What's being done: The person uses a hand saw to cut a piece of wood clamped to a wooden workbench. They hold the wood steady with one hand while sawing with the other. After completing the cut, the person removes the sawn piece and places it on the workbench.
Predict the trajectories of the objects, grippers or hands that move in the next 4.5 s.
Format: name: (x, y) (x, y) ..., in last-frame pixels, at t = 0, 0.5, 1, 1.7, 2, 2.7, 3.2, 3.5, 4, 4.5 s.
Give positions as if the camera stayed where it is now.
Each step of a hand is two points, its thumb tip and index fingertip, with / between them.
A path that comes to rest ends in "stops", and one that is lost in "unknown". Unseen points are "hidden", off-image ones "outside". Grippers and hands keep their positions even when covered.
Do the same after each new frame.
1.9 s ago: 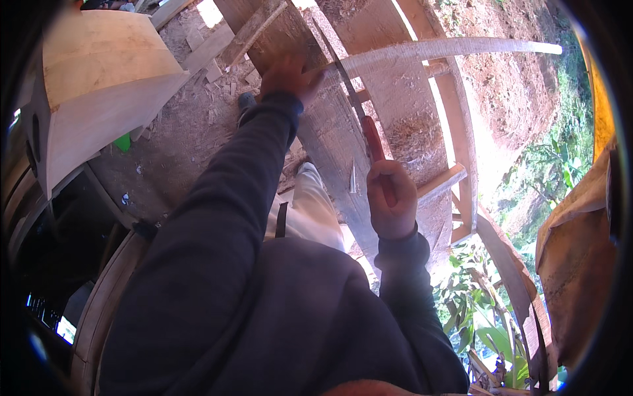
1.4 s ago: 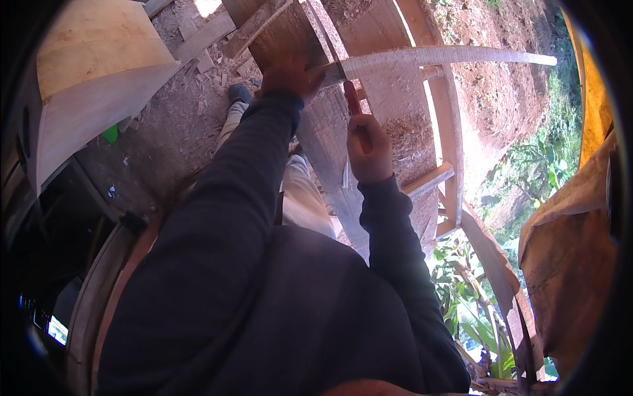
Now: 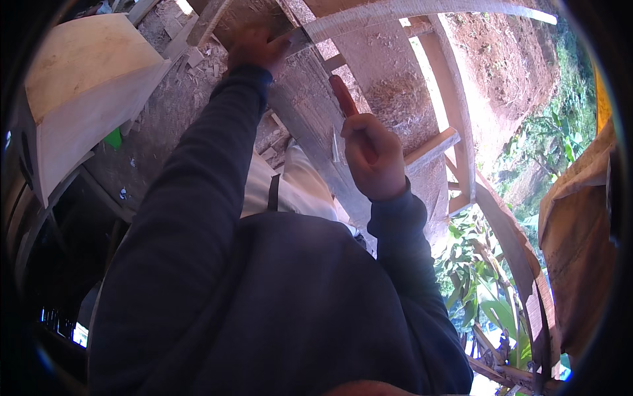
red-handled hand saw: (337, 85) (340, 74) (342, 95) (323, 44) (318, 51) (331, 54) (319, 46) (320, 41) (319, 40) (340, 36)
pale wooden strip: (396, 10) (391, 12) (397, 7) (386, 10) (391, 11) (387, 14) (393, 14) (384, 17) (397, 13) (394, 20)
left hand: (290, 38)/(269, 39) (293, 39)/(274, 37) (289, 38)/(272, 34) (294, 39)/(274, 27) (293, 40)/(273, 27) (299, 39)/(279, 30) (302, 40)/(282, 29) (306, 42)/(286, 36) (298, 41)/(276, 34) (301, 41)/(279, 35)
right hand: (354, 141)/(349, 134) (355, 123)/(349, 118) (360, 152)/(355, 145) (346, 97)/(337, 91) (336, 100)/(328, 94) (355, 122)/(344, 112) (339, 95)/(329, 84) (338, 93)/(327, 85) (329, 83)/(319, 72) (364, 85)/(355, 68)

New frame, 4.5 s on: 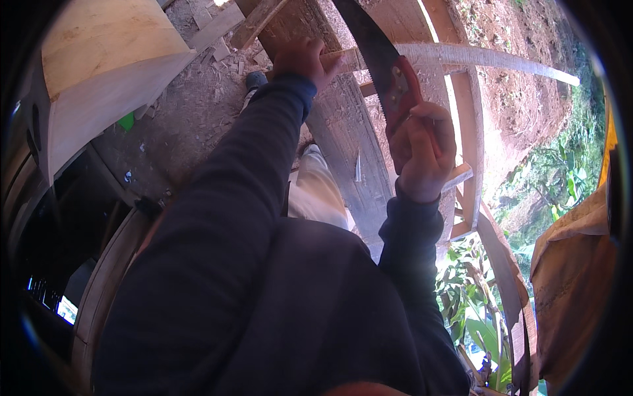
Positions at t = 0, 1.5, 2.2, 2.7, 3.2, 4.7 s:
red-handled hand saw: (391, 74) (411, 189) (393, 189) (382, 137) (390, 152) (373, 80)
pale wooden strip: (430, 52) (383, 39) (370, 46) (368, 49) (371, 42) (425, 46)
left hand: (338, 59)/(316, 49) (331, 74)/(311, 52) (329, 77)/(311, 61) (330, 79)/(318, 66) (323, 71)/(312, 60) (326, 80)/(318, 63)
right hand: (406, 125)/(402, 109) (397, 239)/(398, 233) (397, 234)/(391, 227) (387, 190)/(382, 177) (390, 200)/(386, 189) (371, 120)/(366, 104)

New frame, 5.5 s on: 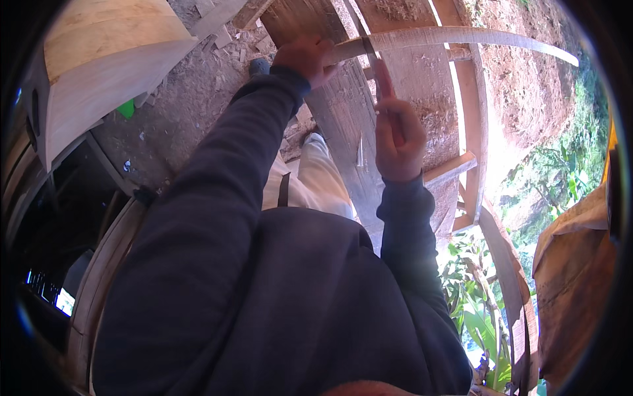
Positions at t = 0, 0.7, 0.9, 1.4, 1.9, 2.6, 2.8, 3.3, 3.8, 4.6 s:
red-handled hand saw: (380, 69) (368, 42) (379, 71) (367, 62) (371, 62) (377, 67) (389, 56) (435, 195) (428, 206) (442, 173)
pale wooden strip: (430, 36) (427, 41) (430, 39) (433, 38) (437, 52) (437, 53) (409, 55) (364, 69) (402, 71) (386, 71)
left hand: (333, 65)/(328, 50) (335, 68)/(332, 50) (333, 68)/(330, 52) (330, 68)/(326, 52) (335, 71)/(330, 53) (334, 75)/(327, 56) (334, 87)/(331, 63) (272, 118)/(262, 97) (269, 124)/(260, 101) (250, 106)/(238, 82)
right hand: (383, 121)/(379, 115) (367, 77)/(363, 70) (383, 128)/(378, 122) (368, 109)/(367, 100) (371, 103)/(369, 95) (367, 112)/(367, 101) (409, 143)/(414, 131) (421, 241)/(421, 237) (404, 271)/(407, 270) (386, 195)/(398, 187)

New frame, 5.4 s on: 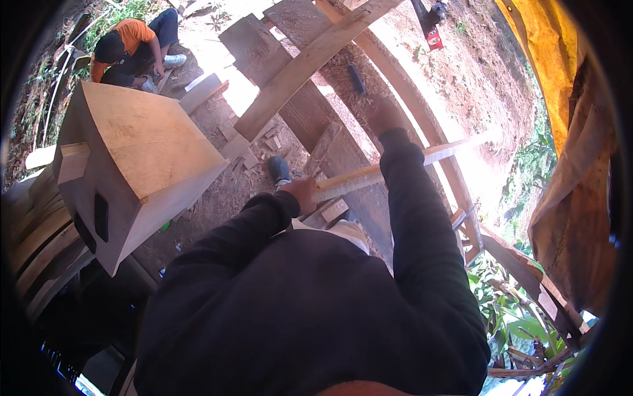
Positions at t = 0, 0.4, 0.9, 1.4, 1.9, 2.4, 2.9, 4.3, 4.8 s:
dark-handled chisel: (355, 77) (353, 71) (443, 213) (416, 205) (392, 199) (391, 210) (371, 212) (359, 206) (369, 203)
left hand: (312, 203)/(309, 187) (309, 205)/(306, 191) (316, 209)/(317, 195) (330, 196)/(328, 187) (328, 194)/(326, 182) (327, 206)/(321, 190) stops
right hand: (370, 112)/(372, 104) (355, 85)/(361, 81) (445, 188)/(443, 184) (423, 179)/(421, 184) (405, 171)/(402, 179) (398, 193)/(391, 193) (384, 221)/(383, 217) (372, 216)/(375, 214) (384, 207)/(387, 209)

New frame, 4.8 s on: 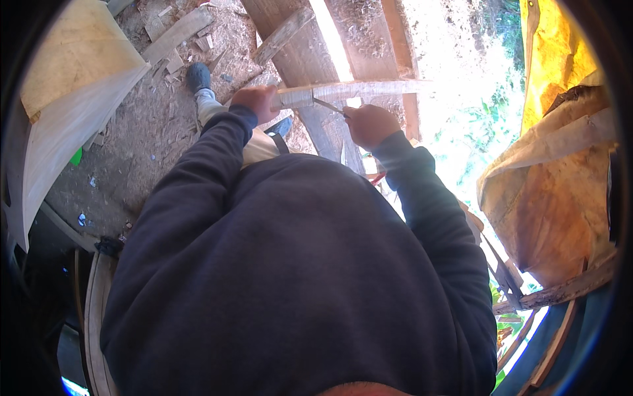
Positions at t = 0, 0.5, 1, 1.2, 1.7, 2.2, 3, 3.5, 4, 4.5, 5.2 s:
pale wooden strip: (346, 90) (344, 90) (344, 91) (340, 90) (340, 89) (275, 97) (341, 96) (336, 102) (285, 72) (257, 65) (233, 37)
dark-handled chisel: (337, 111) (331, 101) (328, 105) (330, 104) (325, 102) (339, 110) (451, 174) (418, 176) (396, 165) (370, 172) hidden
left hand: (278, 110)/(272, 94) (277, 109)/(271, 92) (279, 110)/(272, 95) (278, 110)/(272, 94) (280, 107)/(262, 95) (275, 103)/(243, 96) (336, 126)/(319, 97) (328, 118)/(305, 101) (281, 93)/(253, 91) (252, 94)/(233, 84) (226, 64)/(206, 61)
right hand: (352, 119)/(353, 122) (342, 114)/(343, 115) (342, 116)/(343, 118) (343, 115)/(345, 118) (338, 111)/(337, 116) (351, 125)/(349, 121) (443, 188)/(438, 173) (408, 190)/(405, 181) (387, 182)/(385, 172) (365, 183)/(367, 178) (369, 173)/(367, 175)

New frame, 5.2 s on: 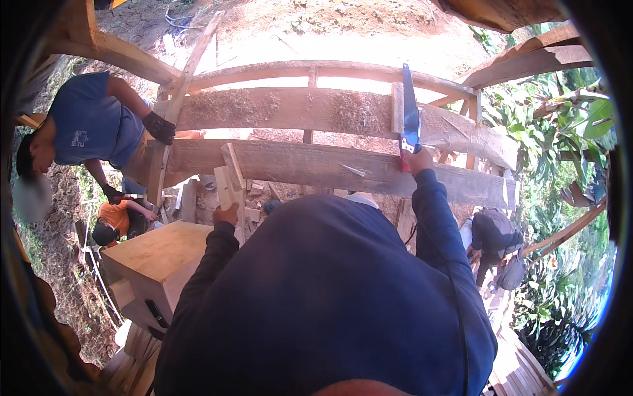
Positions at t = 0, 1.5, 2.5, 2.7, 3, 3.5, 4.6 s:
pale wooden strip: (225, 190) (229, 168) (232, 156) (229, 179) (220, 217) (95, 242) (102, 262)
dark-handled chisel: hidden (319, 158) hidden hidden hidden (350, 118) (329, 191)
short wooden block: (233, 165) (233, 165) (236, 154) (237, 174) (226, 211) (94, 238) (98, 267)
left hand: (235, 204)/(230, 210) (241, 175)/(234, 182) (248, 166)/(224, 160) (249, 178)/(231, 178) (235, 208)/(220, 215) (101, 239)/(92, 250) (102, 253)/(90, 258)
right hand: (402, 148)/(408, 150) (324, 173)/(327, 164) (402, 150)/(405, 143) (391, 144)/(394, 138) (379, 130)/(383, 124) (344, 149)/(351, 142) (330, 208)/(340, 203)

